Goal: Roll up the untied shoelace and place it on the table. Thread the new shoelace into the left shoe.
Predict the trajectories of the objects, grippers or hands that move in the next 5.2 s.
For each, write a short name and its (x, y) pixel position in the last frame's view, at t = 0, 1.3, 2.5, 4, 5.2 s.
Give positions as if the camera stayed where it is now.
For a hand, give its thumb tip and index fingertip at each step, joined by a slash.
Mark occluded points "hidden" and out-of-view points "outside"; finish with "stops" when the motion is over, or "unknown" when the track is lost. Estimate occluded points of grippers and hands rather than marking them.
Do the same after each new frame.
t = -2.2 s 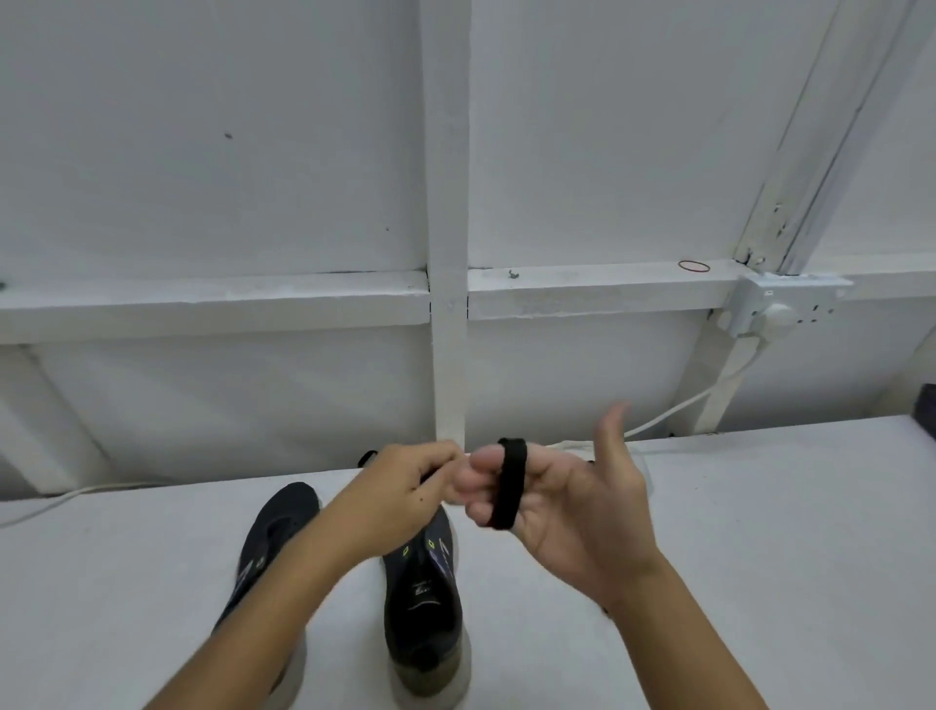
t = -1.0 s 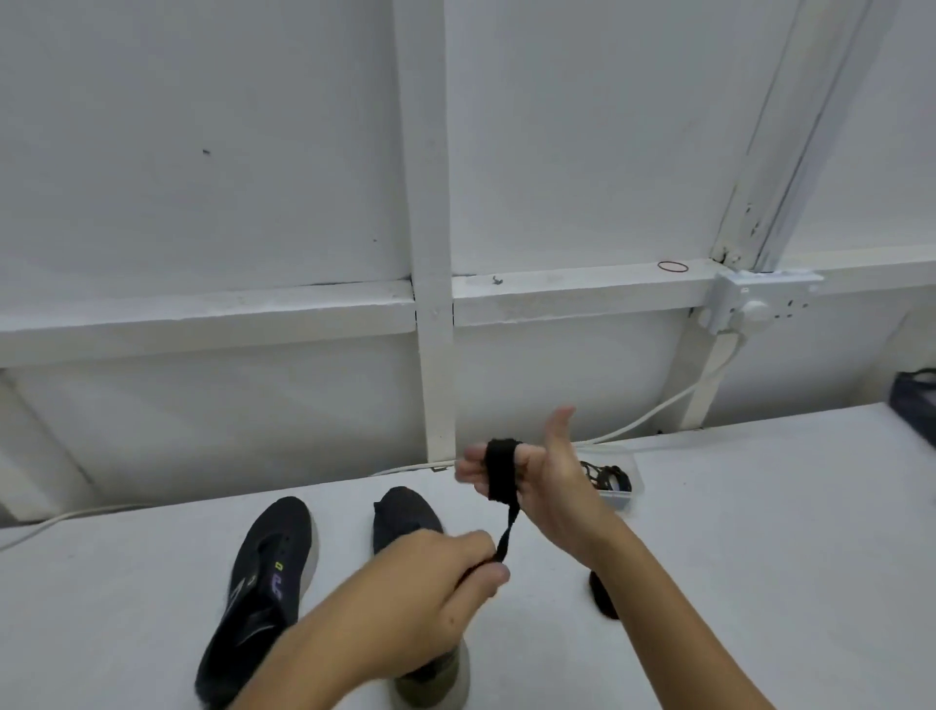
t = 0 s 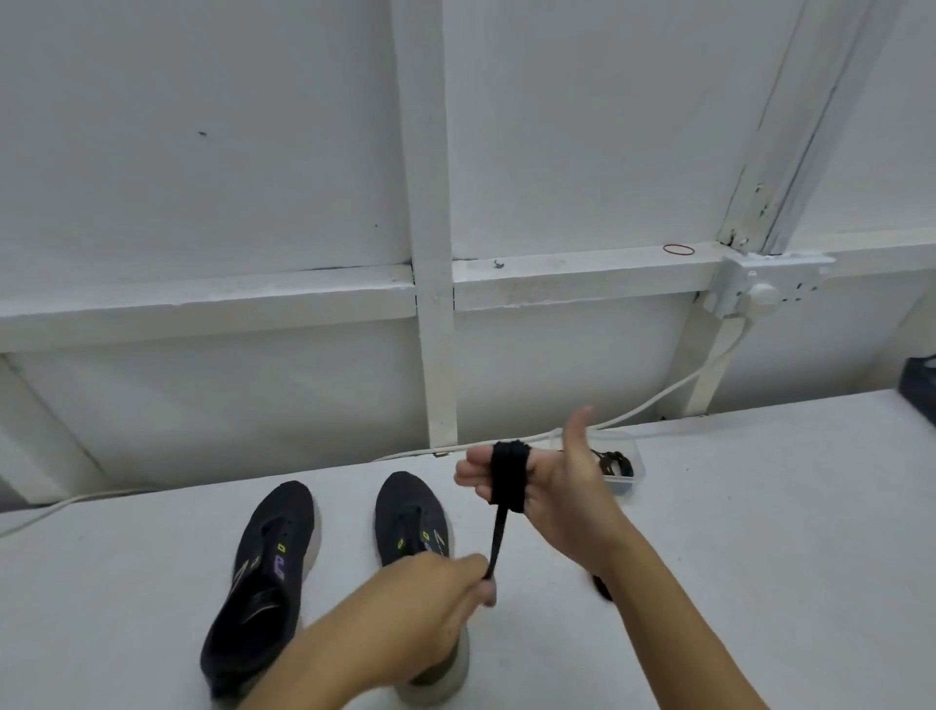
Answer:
flat black shoelace: (509, 477) (532, 588) (557, 569) (558, 583) (558, 583)
dark gray left sneaker: (263, 589) (263, 589) (263, 589) (262, 602) (375, 626)
dark gray right sneaker: (414, 542) (414, 542) (414, 542) (401, 590) (457, 618)
round dark shoelace: (611, 464) (611, 464) (611, 464) (611, 464) (529, 480)
round dark shoelace: (623, 466) (623, 466) (623, 466) (623, 466) (573, 462)
left hand: (487, 582)/(486, 603) (517, 571)/(531, 576) (547, 553)/(555, 540) (253, 578)/(247, 552) (284, 616)/(284, 600)
right hand: (572, 405)/(456, 472) (527, 521)/(551, 590) (545, 536)/(552, 549) (406, 548)/(422, 514) (560, 468)/(561, 465)

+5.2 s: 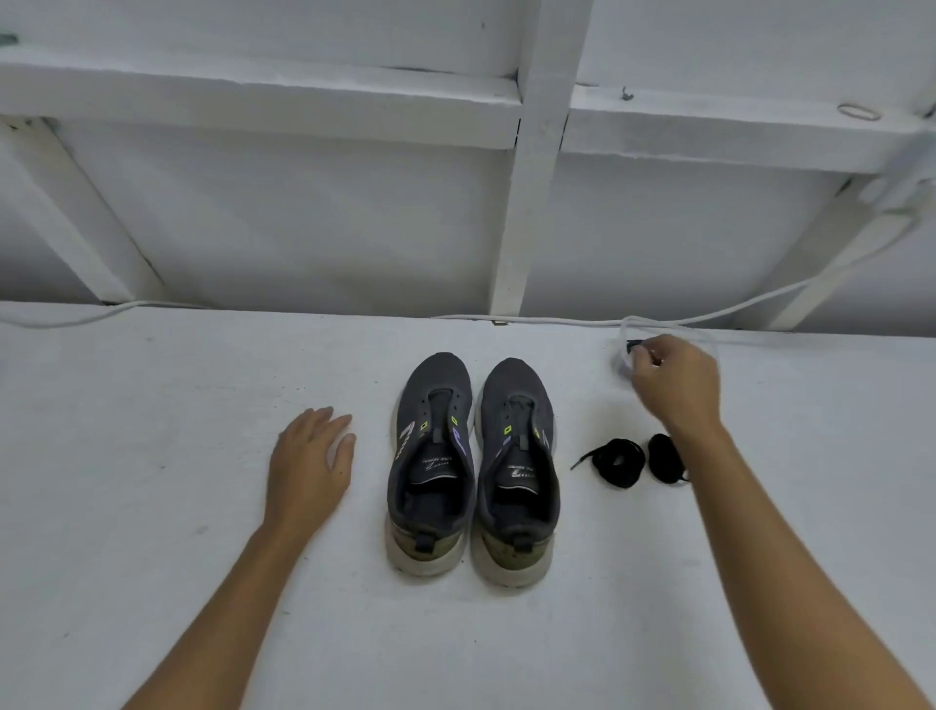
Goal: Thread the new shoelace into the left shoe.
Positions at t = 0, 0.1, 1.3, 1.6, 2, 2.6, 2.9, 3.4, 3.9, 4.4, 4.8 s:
round dark shoelace: (636, 348) (638, 351) (595, 285) (497, 312) (469, 349) (475, 354) (475, 358) (466, 328) (436, 278) (441, 293) (445, 291)
round dark shoelace: (648, 351) (645, 351) (594, 280) (494, 302) (478, 323) (487, 314) (486, 308) (494, 322) stops
left hand: (345, 439)/(343, 426) (344, 444)/(342, 420) (346, 439)/(341, 416) (347, 438)/(342, 417) (347, 435)/(344, 421) (450, 348)/(448, 338) (455, 350)/(453, 357) (462, 291)/(464, 294) (391, 274)/(392, 295) (419, 271)/(416, 294) (388, 284)/(389, 313)
right hand: (642, 353)/(639, 352) (659, 347)/(659, 345) (611, 269)/(609, 258) (515, 297)/(506, 293) (480, 355)/(479, 359) (482, 346)/(499, 353) (481, 348)/(500, 352) (482, 313)/(476, 296) (509, 271)/(510, 287) (469, 303)/(459, 283) (542, 276)/(541, 296)

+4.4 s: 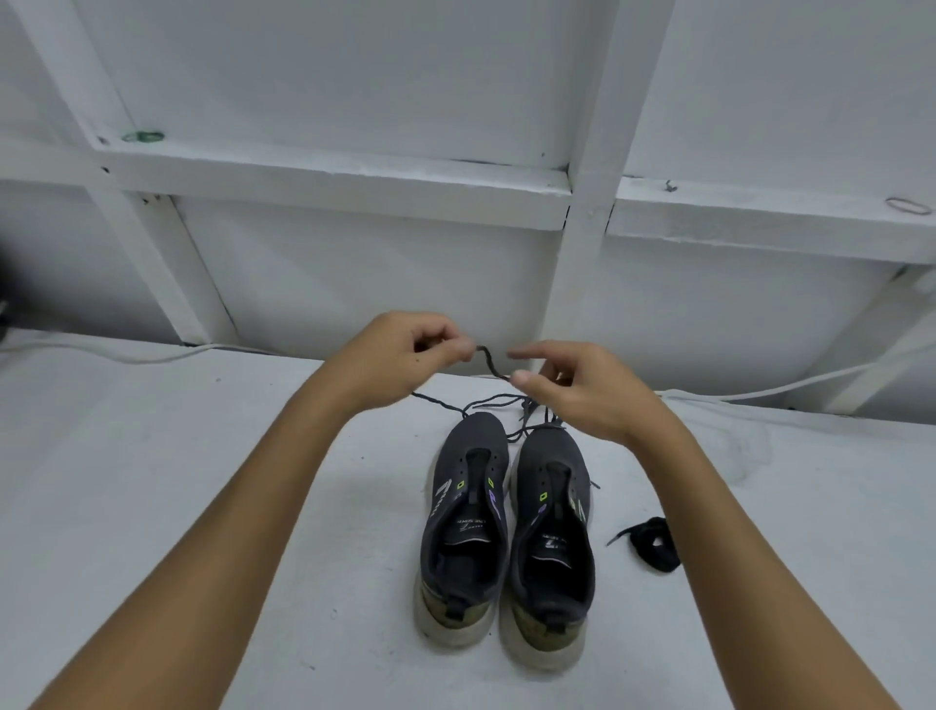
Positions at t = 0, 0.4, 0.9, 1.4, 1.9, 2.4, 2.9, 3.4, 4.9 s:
round dark shoelace: (487, 360) (490, 357) (496, 385) (497, 391) (450, 425) (457, 421) (529, 411) (530, 411) (437, 394)
left hand: (470, 341)/(466, 362) (441, 351)/(439, 377) (487, 363)/(481, 389) (482, 374)/(477, 404) (411, 420)/(416, 450) (423, 437)/(443, 446) (549, 450)/(553, 439) (525, 428)/(524, 441) (383, 400)/(387, 401)
right hand: (513, 373)/(505, 352) (584, 350)/(582, 369) (510, 378)/(505, 386) (517, 400)/(506, 395) (555, 409)/(553, 392) (515, 406)/(507, 401) (554, 379)/(529, 364) (546, 374)/(538, 350) (564, 445)/(552, 458)

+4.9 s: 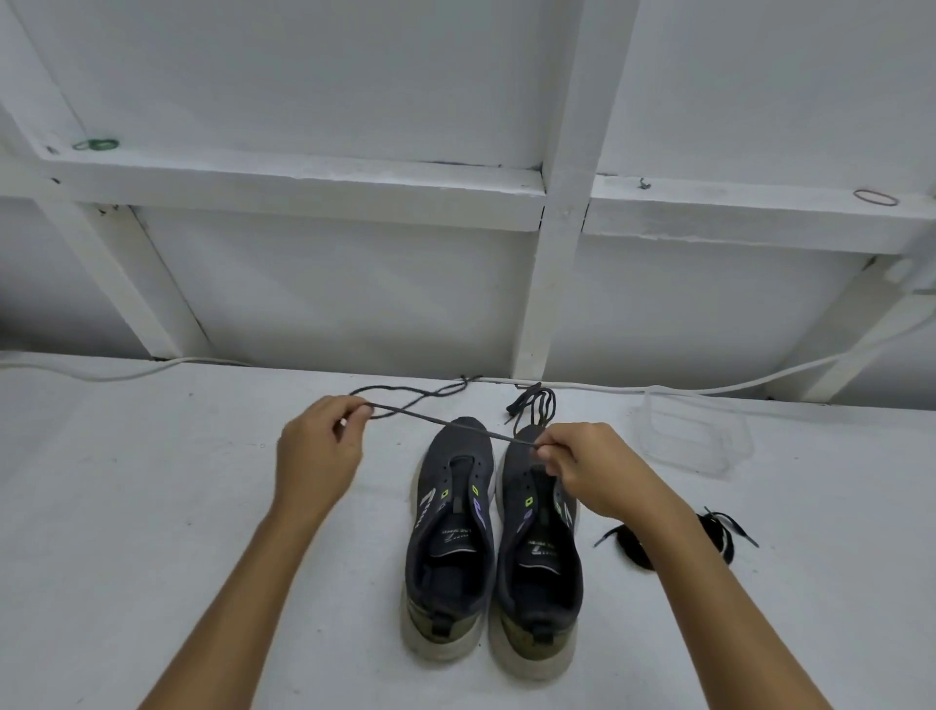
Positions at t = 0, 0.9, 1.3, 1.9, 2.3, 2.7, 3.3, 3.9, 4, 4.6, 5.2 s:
round dark shoelace: (417, 403) (418, 400) (436, 385) (448, 378) (455, 376) stops
left hand: (361, 411)/(366, 411) (415, 464)/(428, 448) (427, 471)/(432, 470) (440, 461)/(447, 454) (438, 463)/(448, 455) (447, 453)/(452, 451) (448, 465)/(454, 462) (461, 467)/(467, 464) stops
right hand: (548, 448)/(536, 462) (477, 450)/(471, 453) (458, 458)/(450, 473) (471, 450)/(454, 464) (496, 440)/(479, 452) (505, 449)/(489, 455) (491, 440)/(486, 452) (486, 463)/(491, 452) (487, 457)/(490, 449) (482, 454)/(478, 443) (497, 458)/(491, 449)

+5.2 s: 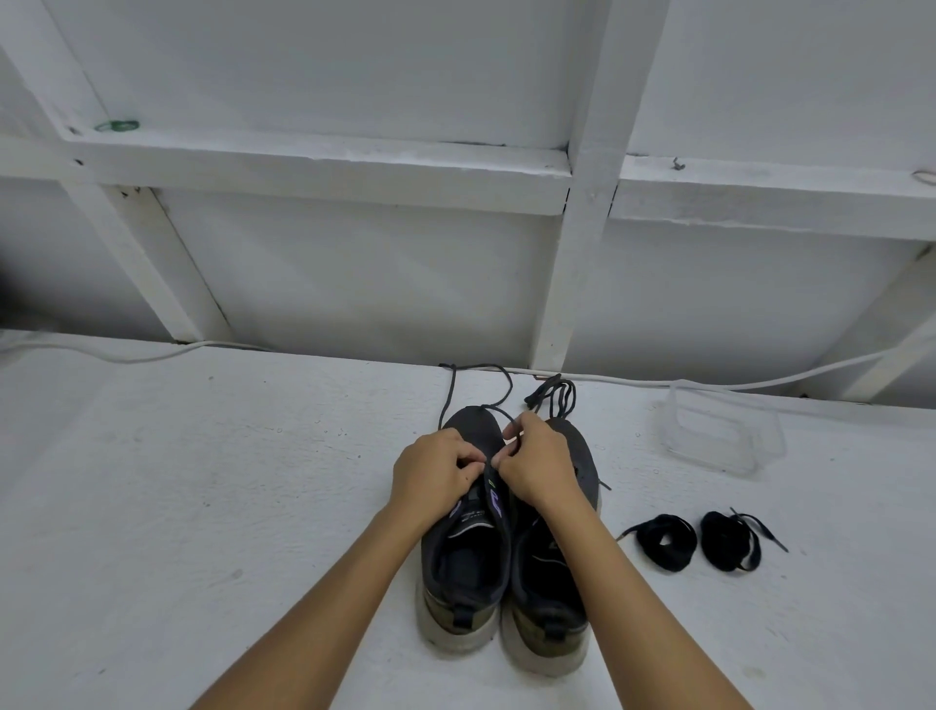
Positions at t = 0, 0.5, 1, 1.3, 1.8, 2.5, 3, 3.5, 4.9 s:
round dark shoelace: (475, 366) (476, 367) (476, 369) (475, 370) (474, 371) (465, 376) (497, 384) (501, 387) (480, 376)
left hand: (482, 456)/(487, 454) (454, 441)/(460, 447) (461, 441)/(466, 439) (455, 439)/(456, 423) (458, 432)/(447, 430) (470, 465)/(460, 468) (477, 470)/(454, 448) (516, 427)/(509, 407) (467, 306)/(473, 292)
right hand: (513, 450)/(507, 441) (475, 472)/(504, 442) (471, 440)/(466, 431) (470, 441)/(467, 433) (453, 447)/(445, 438) (465, 417)/(461, 417) (527, 312)/(519, 322) (507, 347)/(498, 352) (490, 335)/(484, 340)

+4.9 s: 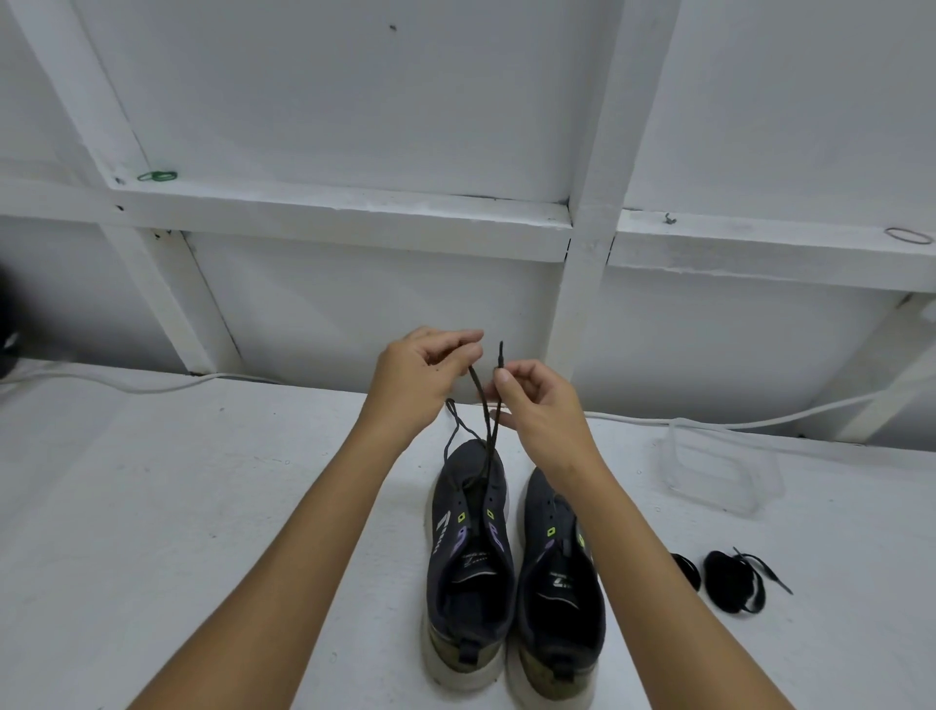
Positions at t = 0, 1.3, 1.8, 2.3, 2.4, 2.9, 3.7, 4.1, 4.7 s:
round dark shoelace: (487, 411) (488, 417) (467, 441) (498, 412) (491, 400) (485, 439) (490, 362) (492, 354) (497, 383)
left hand: (476, 346)/(481, 332) (494, 505)/(440, 484) (493, 505)/(437, 480) (492, 507)/(434, 477) (492, 506)/(433, 476) (493, 508)/(439, 480) (493, 509)/(437, 481) (491, 510)/(437, 481) (479, 466)/(478, 463)
right hand: (497, 373)/(491, 377) (478, 355)/(469, 378) (480, 444)/(473, 472) (502, 373)/(499, 380) (519, 366)/(506, 368) (466, 459)/(500, 483) (486, 362)/(485, 374) (488, 344)/(485, 356) (480, 388)/(498, 399)

